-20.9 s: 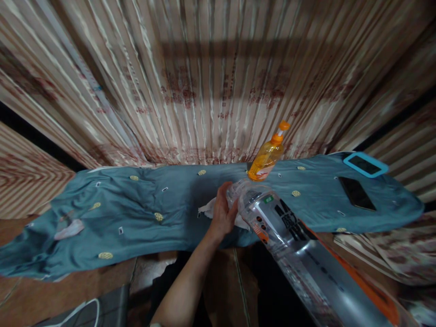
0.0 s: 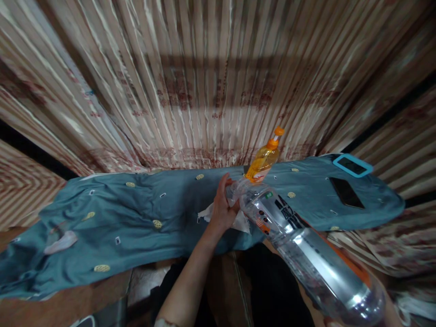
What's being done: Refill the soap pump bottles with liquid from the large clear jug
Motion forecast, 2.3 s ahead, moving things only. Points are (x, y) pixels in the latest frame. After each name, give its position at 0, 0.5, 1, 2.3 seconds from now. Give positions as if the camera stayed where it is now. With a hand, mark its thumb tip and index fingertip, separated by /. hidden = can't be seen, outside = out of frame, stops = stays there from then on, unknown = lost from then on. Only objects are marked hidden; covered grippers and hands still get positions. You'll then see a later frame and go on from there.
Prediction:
left hand: (245, 198)/(228, 175) (248, 207)/(234, 179) (250, 204)/(233, 181) (249, 205)/(237, 182)

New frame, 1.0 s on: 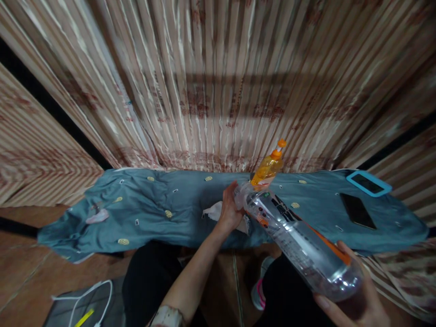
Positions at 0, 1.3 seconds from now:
right hand: (314, 278)/(340, 243) (325, 271)/(339, 232)

